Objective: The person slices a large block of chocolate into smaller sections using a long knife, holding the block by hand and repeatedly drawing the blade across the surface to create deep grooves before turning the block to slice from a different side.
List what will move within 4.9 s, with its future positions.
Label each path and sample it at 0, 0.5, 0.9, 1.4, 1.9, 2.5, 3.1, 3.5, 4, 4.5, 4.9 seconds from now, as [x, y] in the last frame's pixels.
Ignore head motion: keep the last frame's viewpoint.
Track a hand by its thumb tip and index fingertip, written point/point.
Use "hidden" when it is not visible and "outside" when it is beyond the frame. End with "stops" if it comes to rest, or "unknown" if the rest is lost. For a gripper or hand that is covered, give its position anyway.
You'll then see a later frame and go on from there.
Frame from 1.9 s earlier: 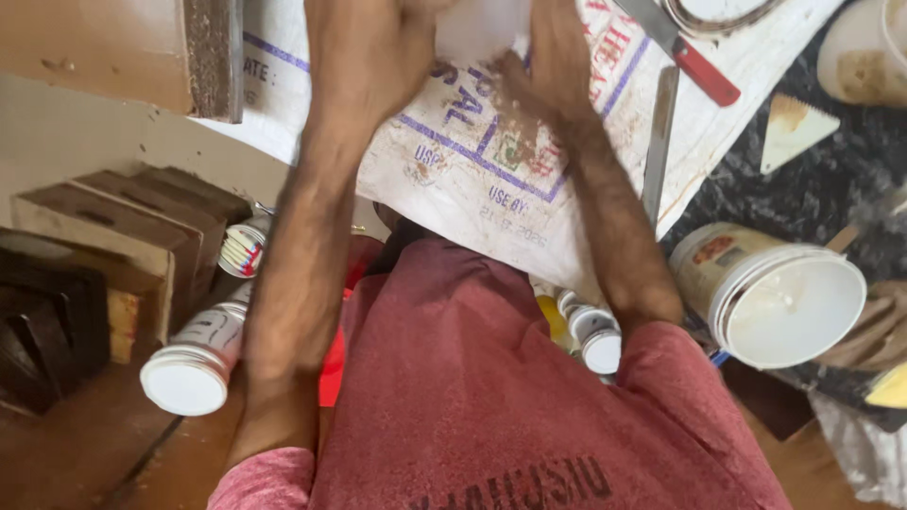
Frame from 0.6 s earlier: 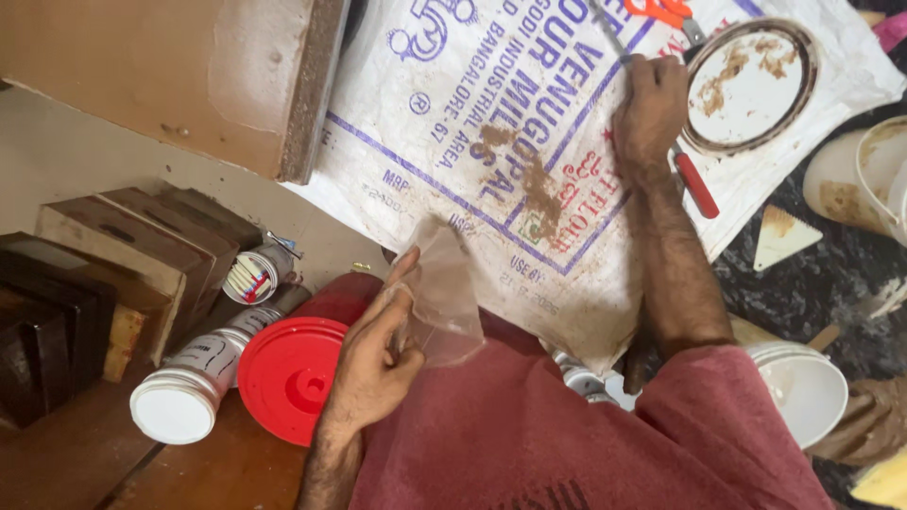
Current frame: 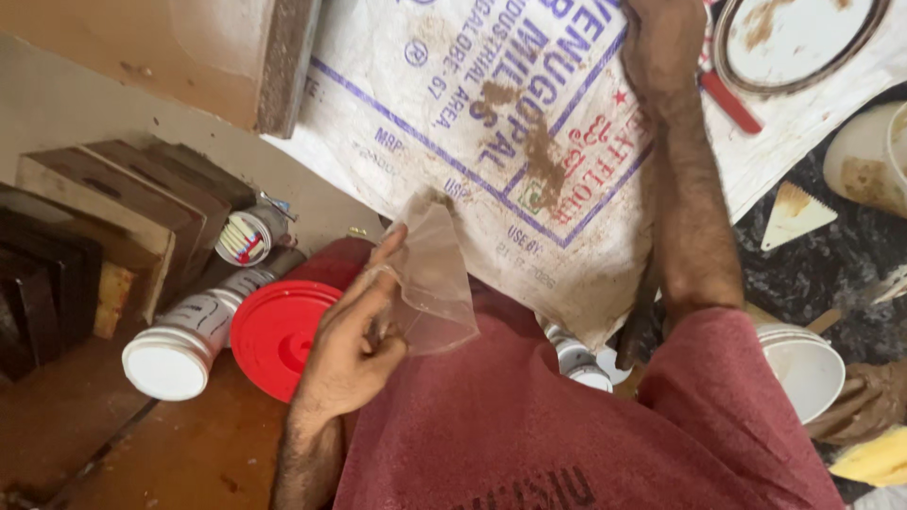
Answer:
clear plastic bag: [429, 283] [307, 335] [289, 328] [318, 328] [369, 318] [375, 294] [363, 308] [336, 327] [352, 288] [383, 270] [399, 267]
left hand: [388, 336]/[404, 270] [276, 399]/[260, 318] [255, 378]/[258, 306] [282, 360]/[319, 310] [313, 360]/[341, 287] [323, 334]/[340, 258] [320, 336]/[341, 262] [306, 366]/[318, 293] [335, 320]/[330, 264] [367, 293]/[375, 247] [380, 287]/[389, 235]
right hand: [632, 16]/[614, 9] [526, 117]/[551, 91] [409, 149]/[479, 108] [527, 202]/[584, 194] [533, 162]/[577, 104] [535, 165]/[578, 148] [504, 138]/[560, 96] [468, 157]/[490, 128] [565, 210]/[575, 181] [483, 152]/[476, 154] [434, 199]/[460, 164]

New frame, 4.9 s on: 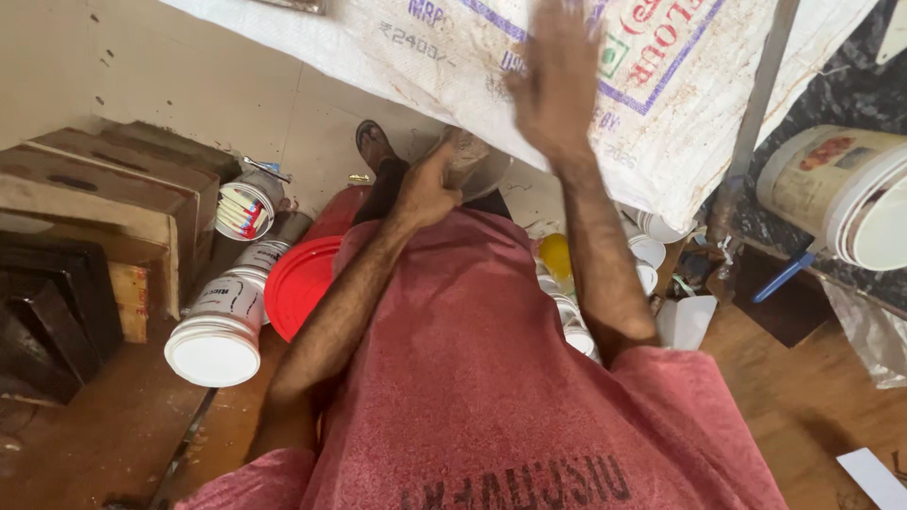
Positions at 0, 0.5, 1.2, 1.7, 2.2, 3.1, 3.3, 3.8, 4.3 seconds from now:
clear plastic bag: [472, 164] [453, 165] [454, 179] [454, 170] [447, 169] [467, 174] [471, 167] [474, 175] [524, 175]
left hand: [455, 192]/[454, 130] [445, 198]/[444, 135] [439, 205]/[436, 139] [435, 205]/[429, 145] [430, 205]/[422, 143] [452, 203]/[459, 147] [459, 202]/[467, 134] [469, 208]/[474, 151] [513, 213]/[525, 151]
right hand: [518, 59]/[549, 0] [627, 111]/[605, 94] [648, 90]/[650, 72] [630, 183]/[625, 169] [586, 79]/[636, 25] [570, 153]/[565, 139] [501, 172]/[492, 151] [564, 151]/[563, 132] [579, 176]/[581, 145]

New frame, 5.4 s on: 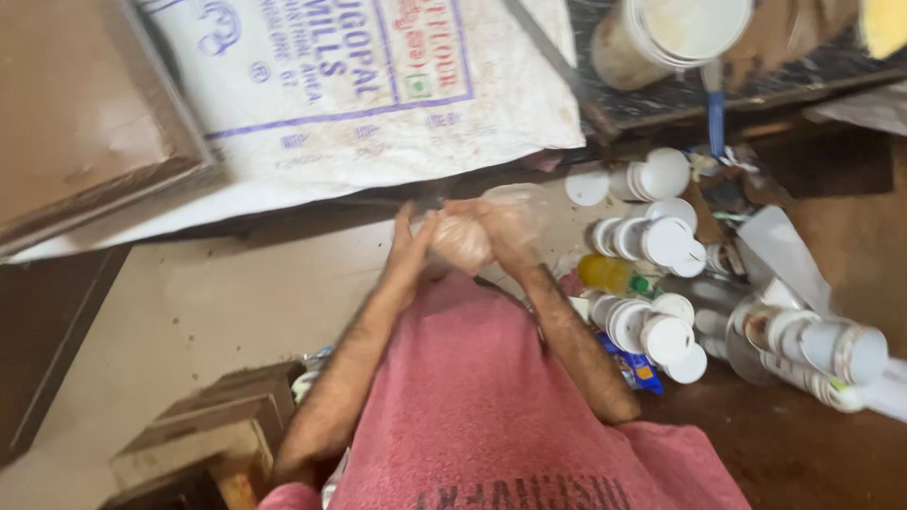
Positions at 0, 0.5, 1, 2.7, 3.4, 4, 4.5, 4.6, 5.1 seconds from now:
clear plastic bag: [479, 234] [466, 198] [484, 196] [696, 66] hidden hidden hidden hidden hidden
white plastic tub with label: [666, 35] [666, 35] [666, 35] [718, 49] [702, 75] [690, 270] [756, 184] [761, 163] [740, 191]
round white tub lid: hidden hidden hidden outside [702, 71] [684, 276] [758, 181] [764, 160] [745, 190]
left hand: [433, 219]/[437, 204] [462, 228]/[445, 192] [457, 225]/[454, 194] [698, 50]/[679, 15] [687, 63]/[693, 9] [696, 255]/[684, 219] [663, 265]/[650, 240] [649, 272]/[634, 249] [585, 265]/[561, 247]
right hand: [475, 211]/[460, 207] [441, 221]/[432, 197] [487, 181]/[454, 189] outside [730, 85]/[756, 67] [723, 285]/[707, 279] [759, 206]/[763, 214] [763, 174]/[767, 182] [700, 195]/[703, 195]

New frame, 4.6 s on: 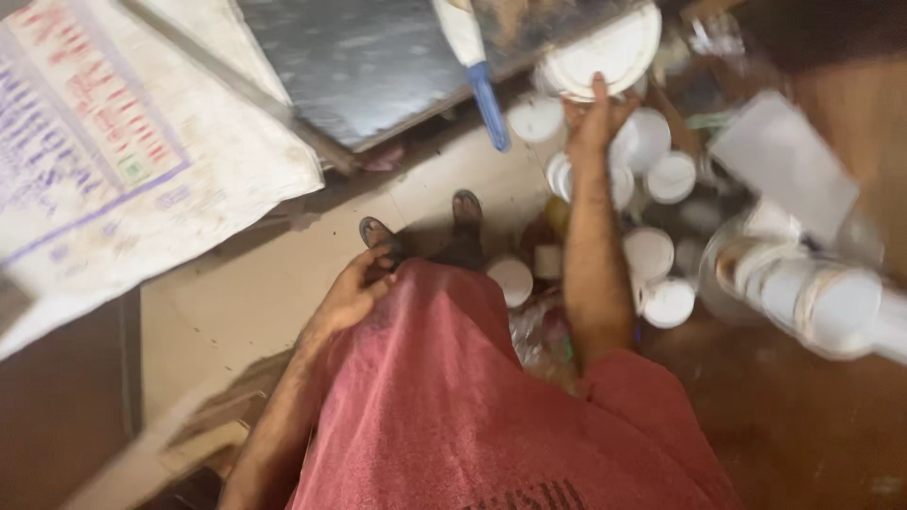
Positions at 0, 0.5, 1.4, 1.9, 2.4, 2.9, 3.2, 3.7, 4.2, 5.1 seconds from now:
white plastic tub with label: [599, 60] [585, 106] hidden hidden hidden hidden hidden hidden hidden hidden
round white tub lid: [605, 52] [590, 103] hidden hidden hidden hidden hidden hidden hidden hidden
red and beige rag: hidden hidden hidden outside outside [101, 403] [113, 345] [85, 305] [134, 209] [102, 222]
long wooden-handled palette knife: [241, 85] [241, 85] [241, 85] [241, 85] [241, 85] [241, 85] [241, 85] [241, 85] [279, 71] [70, 154]
left hand: [393, 279]/[391, 247] [317, 288]/[302, 268] [105, 378]/[95, 381] outside outside [71, 371]/[86, 348] [80, 392]/[111, 340] [65, 314]/[104, 270] [147, 226]/[140, 217] [120, 204]/[65, 194]
right hand: [597, 78]/[625, 79] [532, 127]/[551, 118] [142, 298]/[138, 276] [115, 299]/[113, 285] [128, 334]/[134, 321] [75, 388]/[82, 364] [77, 313]/[88, 299] [118, 399]/[102, 381] [326, 155]/[337, 130] [186, 272]/[211, 252]

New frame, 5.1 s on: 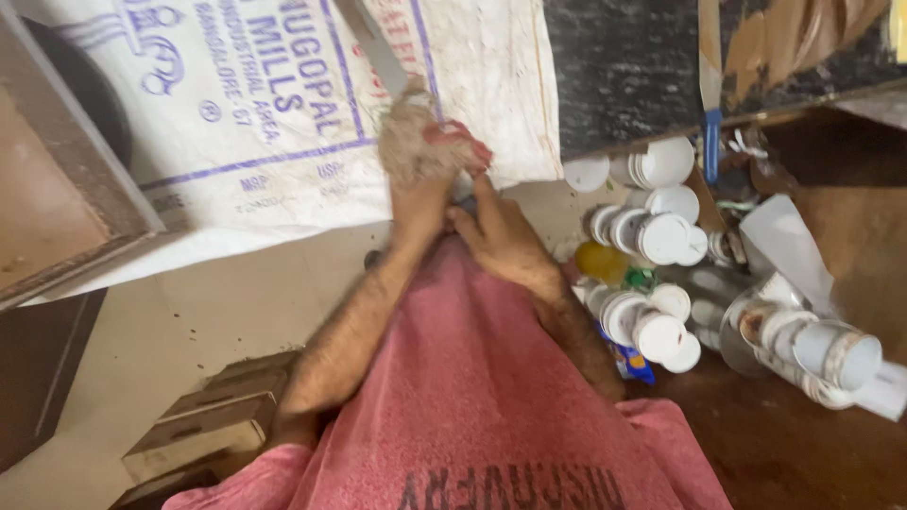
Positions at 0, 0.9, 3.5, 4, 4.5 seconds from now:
red and beige rag: [428, 142] [301, 58] [261, 192] [416, 85] [369, 68]
long wooden-handled palette knife: [390, 68] [452, 172] [623, 43] stops
left hand: [452, 129]/[419, 103] [287, 15]/[286, 27] [211, 284]/[188, 276] [273, 161]/[263, 146] [307, 6]/outside
right hand: [456, 216]/[476, 202] [540, 256]/[536, 231] [256, 194]/[233, 187] [422, 106]/[404, 81] [386, 59]/[393, 30]

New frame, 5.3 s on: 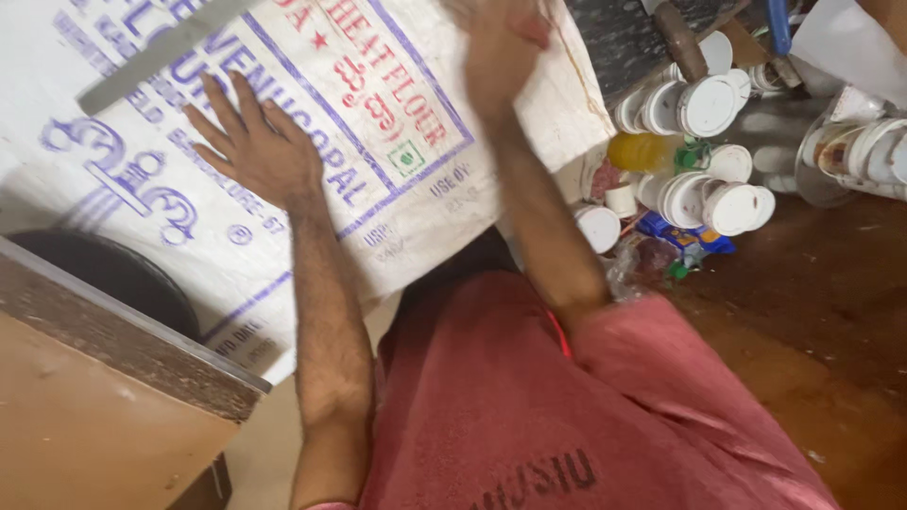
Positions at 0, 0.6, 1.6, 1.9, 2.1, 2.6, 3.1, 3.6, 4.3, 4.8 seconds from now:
red and beige rag: [522, 21] [449, 51] [558, 326] [593, 377] [469, 386] [245, 367] [170, 379] stops
large chocolate block: [99, 404] [99, 404] [99, 404] [99, 404] [99, 404] [99, 404] [9, 456] [79, 419] [395, 243] [440, 148]
left hand: [263, 99]/[232, 72] [246, 86]/[220, 58] [529, 282]/[529, 257] [550, 358]/[536, 298] [513, 360]/[475, 311] [360, 406]/[353, 368] outside outside [81, 379]/[156, 245] [282, 290]/[331, 219]
right hand: [483, 18]/outside [406, 72]/[401, 42] [585, 327]/[585, 281] [588, 315]/[525, 315] [498, 320]/[460, 299] [265, 307]/[249, 284] [189, 363]/[182, 356] [192, 380]/[173, 343] [549, 226]/[527, 189] [576, 128]/[551, 125]

